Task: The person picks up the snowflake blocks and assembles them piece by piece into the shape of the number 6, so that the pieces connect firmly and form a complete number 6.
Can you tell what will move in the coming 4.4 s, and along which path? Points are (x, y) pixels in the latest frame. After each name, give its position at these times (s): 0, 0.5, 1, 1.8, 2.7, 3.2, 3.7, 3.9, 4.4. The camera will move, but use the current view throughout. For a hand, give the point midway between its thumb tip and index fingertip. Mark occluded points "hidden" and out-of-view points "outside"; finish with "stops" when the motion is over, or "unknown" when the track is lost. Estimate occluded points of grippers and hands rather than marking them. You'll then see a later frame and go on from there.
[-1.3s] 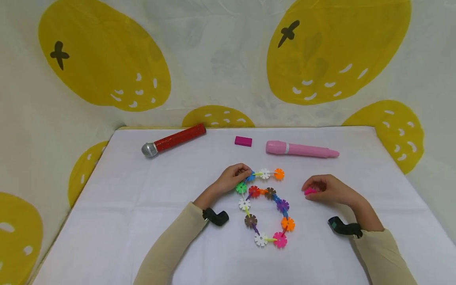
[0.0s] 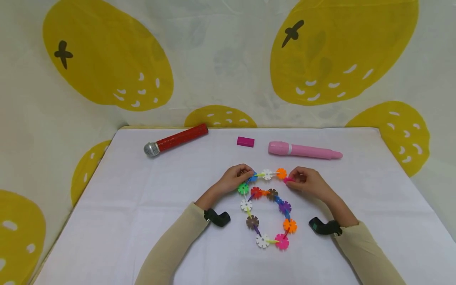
pink snowflake block: (289, 180) (289, 179) (289, 177) (289, 179) (285, 178) (280, 179) stops
left hand: (258, 174) (258, 175) (258, 176) (258, 177) (264, 176) (271, 177) (267, 176) (251, 170) (243, 190)
right hand: (294, 182) (295, 182) (291, 177) (289, 179) (288, 180) stops

